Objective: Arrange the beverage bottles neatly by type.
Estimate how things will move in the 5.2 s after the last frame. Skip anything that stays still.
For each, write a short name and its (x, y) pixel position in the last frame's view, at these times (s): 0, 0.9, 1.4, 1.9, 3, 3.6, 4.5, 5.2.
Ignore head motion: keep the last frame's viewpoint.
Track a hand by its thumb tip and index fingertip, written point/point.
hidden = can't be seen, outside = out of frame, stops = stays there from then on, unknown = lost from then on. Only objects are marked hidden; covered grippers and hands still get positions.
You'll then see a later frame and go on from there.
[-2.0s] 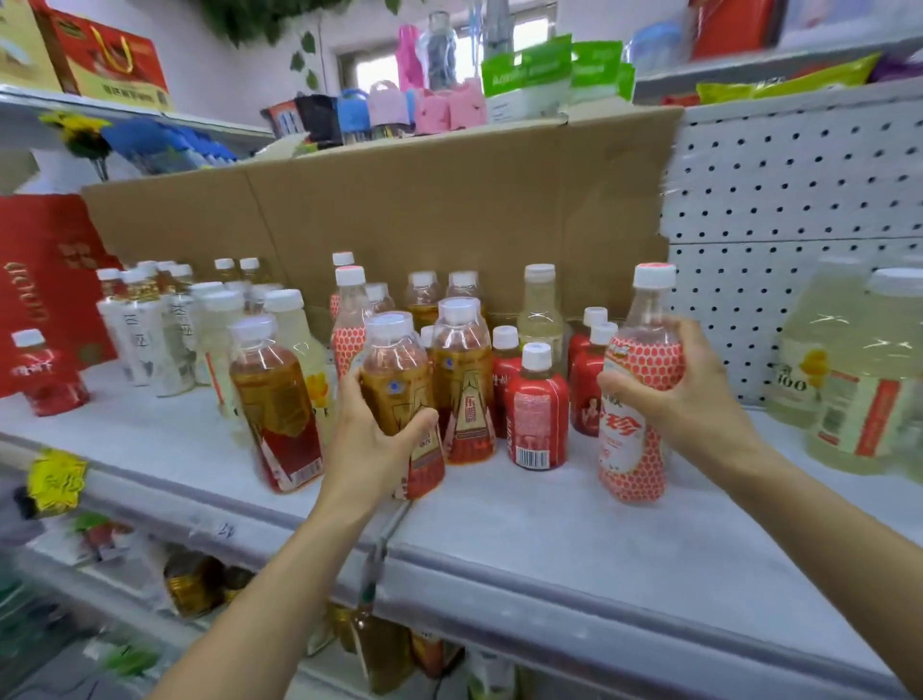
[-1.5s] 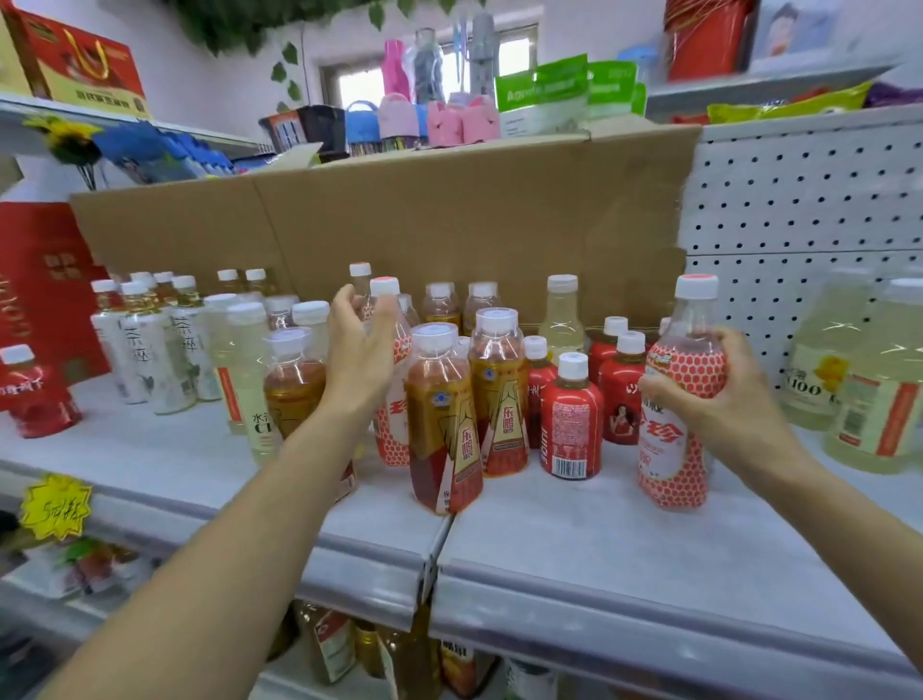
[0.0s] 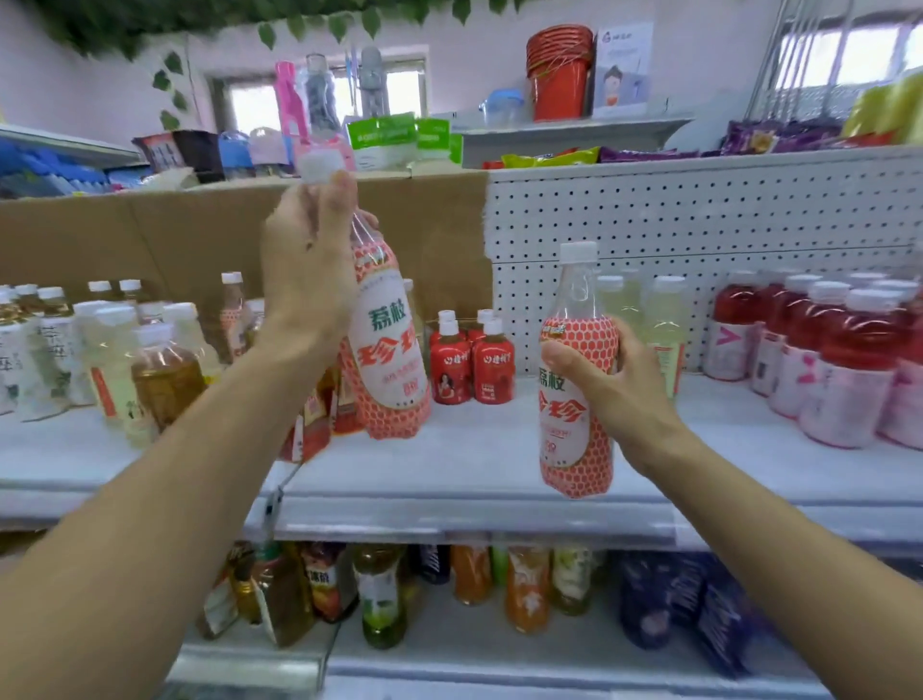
pink lychee soda bottle: (577, 378) outside outside outside hidden hidden hidden hidden
pink lychee soda bottle: (372, 310) outside outside outside hidden hidden hidden hidden
small red juice bottle: (401, 385) (401, 385) (401, 385) (401, 385) (401, 385) (401, 385) (393, 409) (444, 392)
small red juice bottle: (376, 361) (376, 361) (376, 361) (376, 361) (376, 361) (376, 361) (398, 375) (453, 348)
left hand: (343, 160)/(359, 204) outside outside outside (812, 473)/(798, 463) (438, 394)/(410, 372) (419, 407)/(375, 364) (441, 390)/(408, 347)
right hand: (545, 349)/(564, 328) outside outside outside (877, 465)/(874, 453) (519, 389)/(501, 379) (398, 351)/(386, 348) (442, 331)/(443, 328)

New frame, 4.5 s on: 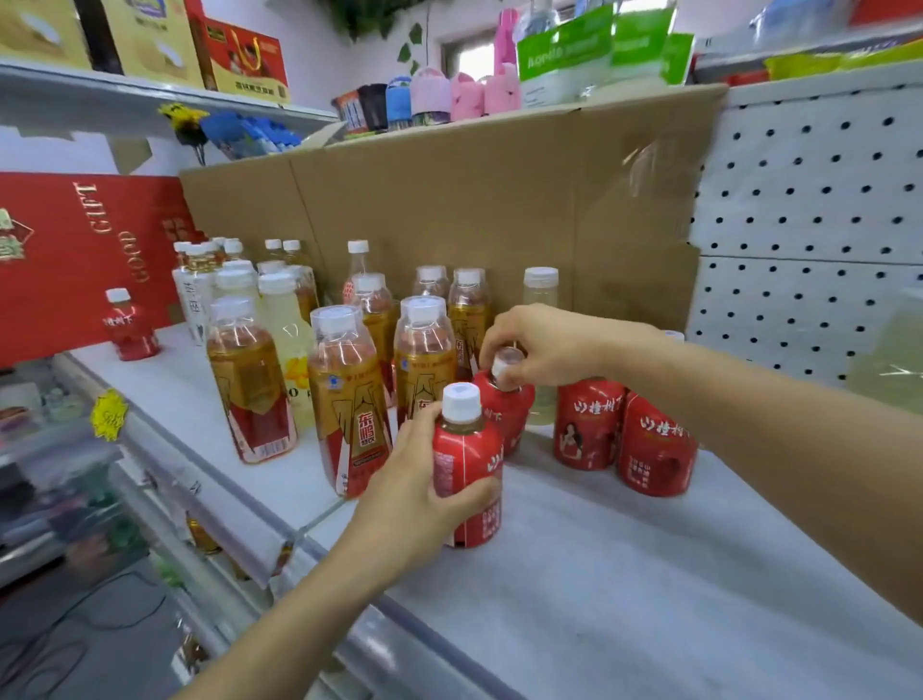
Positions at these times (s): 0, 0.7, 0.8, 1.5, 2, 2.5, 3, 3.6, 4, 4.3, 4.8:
amber energy drink bottle: (350, 404) (350, 404) (350, 404) (357, 393) (363, 401) (404, 440) (406, 440) (392, 441) (356, 424) (324, 417) (190, 413)
amber energy drink bottle: (249, 384) (249, 384) (249, 384) (249, 384) (249, 384) (249, 384) (249, 384) (249, 384) (252, 379) (250, 380) (143, 396)
small red juice bottle: (466, 469) (554, 462) stops
small red juice bottle: (503, 407) (593, 387) (585, 392) stops
pale yellow C100 bottle: (541, 339) (541, 339) (541, 339) (499, 367) (425, 437) (654, 553) outside (777, 606) hidden hidden hidden
left hand: (499, 483)/(456, 396) (538, 470)/(504, 383) (453, 427)/(398, 343) (384, 396)/(344, 336) (387, 404)/(361, 353) (437, 448)/(408, 379) (434, 456)/(402, 382) (293, 421)/(278, 381) (272, 412)/(241, 353) (261, 405)/(248, 353) (141, 404)/(150, 371)
right hand: (499, 379)/(485, 371) (564, 371)/(568, 364) (537, 326)/(544, 305) (477, 319)/(488, 286) (386, 384)/(448, 335) (583, 523)/(673, 448) (895, 535)/outside (338, 451)/(424, 386) (316, 426)/(381, 396) (289, 416)/(350, 389) (160, 409)/(213, 379)

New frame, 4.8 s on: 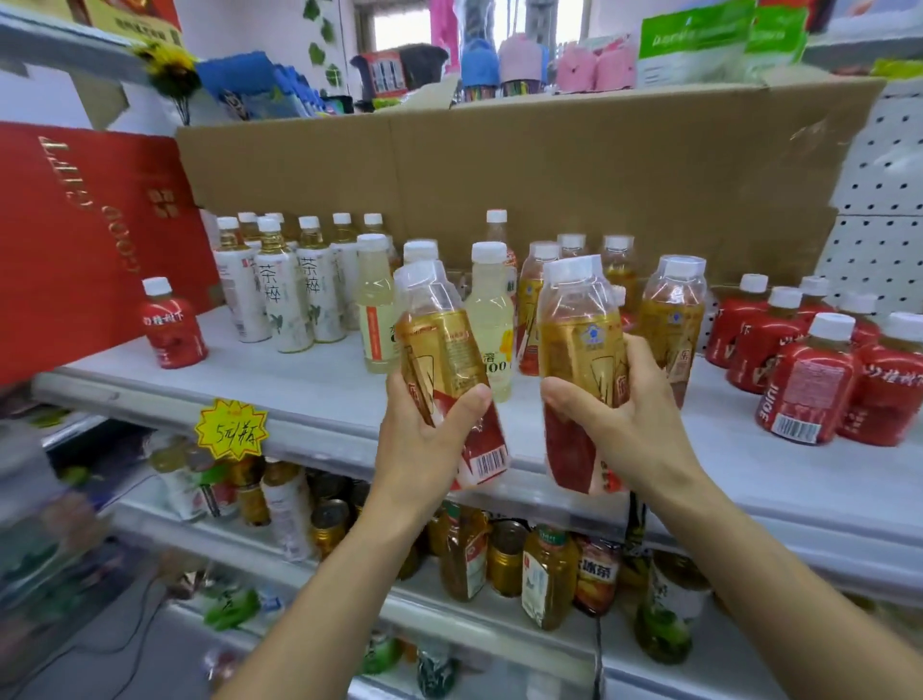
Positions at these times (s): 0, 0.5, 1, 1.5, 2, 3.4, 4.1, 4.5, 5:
amber energy drink bottle: (583, 378) (458, 358) (478, 340) (555, 335) (543, 318) (552, 335) (538, 331) (549, 335) (551, 338)
amber energy drink bottle: (450, 378) (354, 356) (372, 332) (399, 328) (398, 347) (501, 337) (494, 332) (501, 341) (504, 350)
small red juice bottle: (622, 313) (622, 313) (622, 313) (622, 313) (622, 313) (622, 313) (589, 345) (659, 395) (707, 430)
pale yellow C100 bottle: (490, 323) (490, 323) (490, 323) (490, 323) (454, 313) (710, 341) stops
left hand: (485, 382)/(437, 352) (377, 360)/(354, 344) (383, 340)/(375, 309) (407, 337)/(398, 301) (408, 357)/(398, 316) (573, 305)/(572, 247) (547, 309)/(549, 247) (567, 308)/(567, 248) (570, 309)/(569, 248)
right hand: (549, 379)/(584, 343) (434, 354)/(464, 334) (454, 335)/(496, 314) (532, 342)/(591, 307) (461, 286)/(485, 275) (666, 236)/(693, 182) (596, 306)/(590, 304) (699, 318)/(689, 312) (649, 367)/(658, 394)

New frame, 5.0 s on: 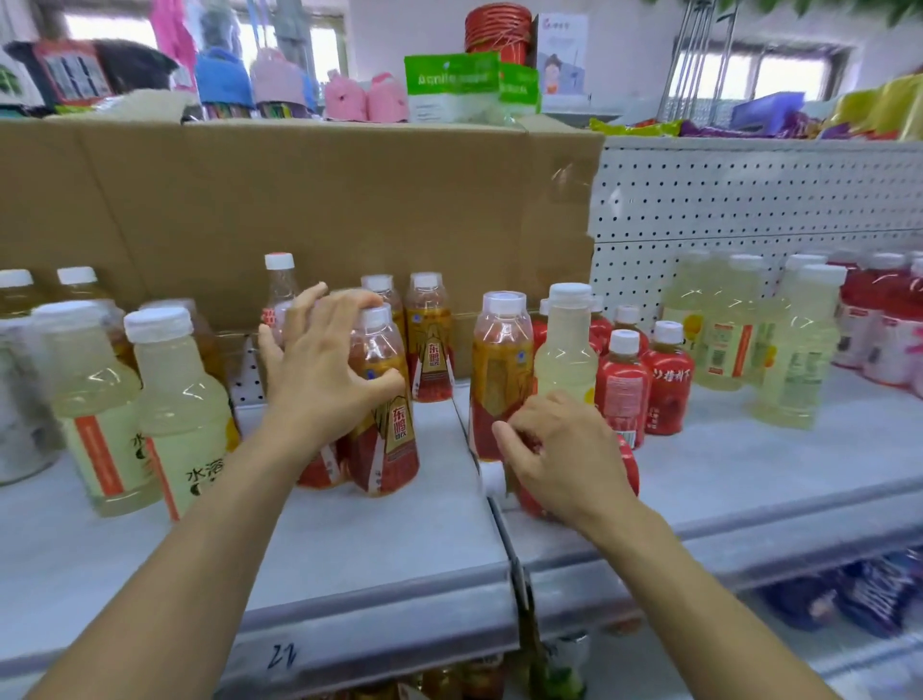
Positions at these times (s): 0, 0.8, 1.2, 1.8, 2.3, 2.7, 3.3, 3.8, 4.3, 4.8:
amber energy drink bottle: (379, 407) (380, 404) (378, 404) (413, 390) stops
amber energy drink bottle: (320, 433) (321, 432) (305, 381) (352, 361) (352, 374) (353, 381) stops
amber energy drink bottle: (500, 378) (500, 378) (500, 388) (461, 364) (451, 363) stops
small red juice bottle: (565, 476) (660, 424) stops
pale yellow C100 bottle: (565, 368) (565, 368) (565, 368) (565, 368) (565, 368) (546, 380) (478, 407) (695, 410) outside outside
pale yellow C100 bottle: (183, 421) (183, 421) (183, 421) (183, 421) (183, 421) (183, 421) (266, 432) (524, 440) (875, 373) (808, 352)
left hand: (395, 369)/(378, 296) (400, 367)/(375, 294) (408, 424)/(254, 349) (440, 404)/(301, 334) (415, 438)/(320, 344) (272, 427)/(169, 350) (313, 417)/(260, 367) (578, 414)/(522, 368) outside/(823, 312) (846, 347)/(786, 313)
right hand: (495, 421)/(509, 446) (643, 377)/(665, 365) (462, 314)/(460, 268) (436, 306)/(431, 301) (484, 290)/(484, 257) (533, 310)/(560, 298) (490, 319)/(493, 328) (684, 301)/(657, 323) outside (876, 294)/(883, 284)

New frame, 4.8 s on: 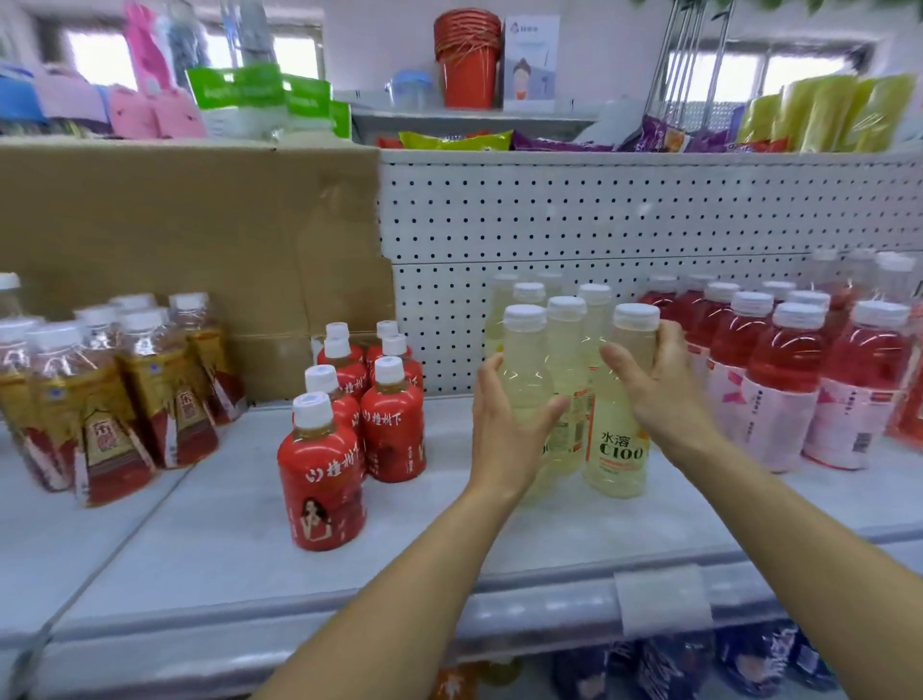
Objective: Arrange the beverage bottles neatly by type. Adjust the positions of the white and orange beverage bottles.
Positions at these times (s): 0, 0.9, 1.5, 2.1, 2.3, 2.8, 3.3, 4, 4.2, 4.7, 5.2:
pink lychee soda bottle: outside outside outside (43, 369) (17, 374) outside outside (259, 545) (543, 620) outside outside
pale yellow C100 bottle: outside outside outside outside outside outside outside (53, 545) (338, 573) (578, 434) (587, 416)
left hand: (570, 398)/(514, 355) (193, 521)/(221, 498) outside outside outside outside outside (46, 558)/(113, 501) (370, 589)/(371, 522) (640, 433)/(569, 396) (640, 430)/(577, 405)
right hand: (602, 339)/(626, 326) (192, 485)/(183, 473) outside outside outside outside outside (141, 593)/(236, 525) (449, 654)/(506, 578) (856, 578)/(861, 525) (901, 454)/(913, 417)

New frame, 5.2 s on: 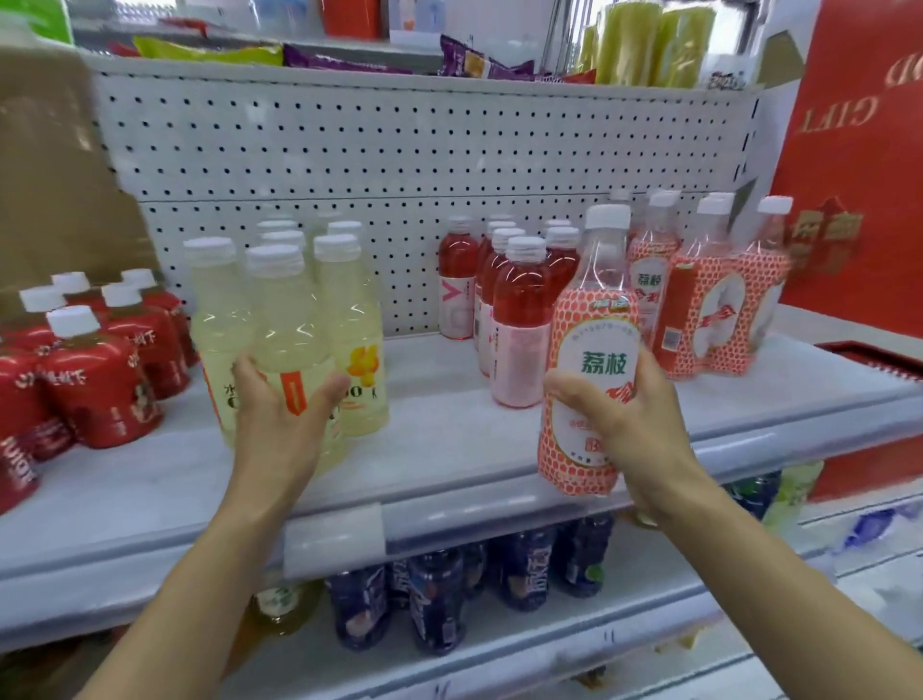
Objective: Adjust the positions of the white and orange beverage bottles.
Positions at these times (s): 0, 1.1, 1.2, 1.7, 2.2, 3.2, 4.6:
pink lychee soda bottle: (591, 358) (764, 306) (761, 309) hidden hidden hidden hidden
left hand: (345, 373)/(281, 349) (366, 445)/(315, 425) (372, 477)/(330, 447) outside outside outside outside
right hand: (548, 378)/(577, 342) (724, 378)/(768, 327) (723, 410)/(752, 350) outside outside outside outside

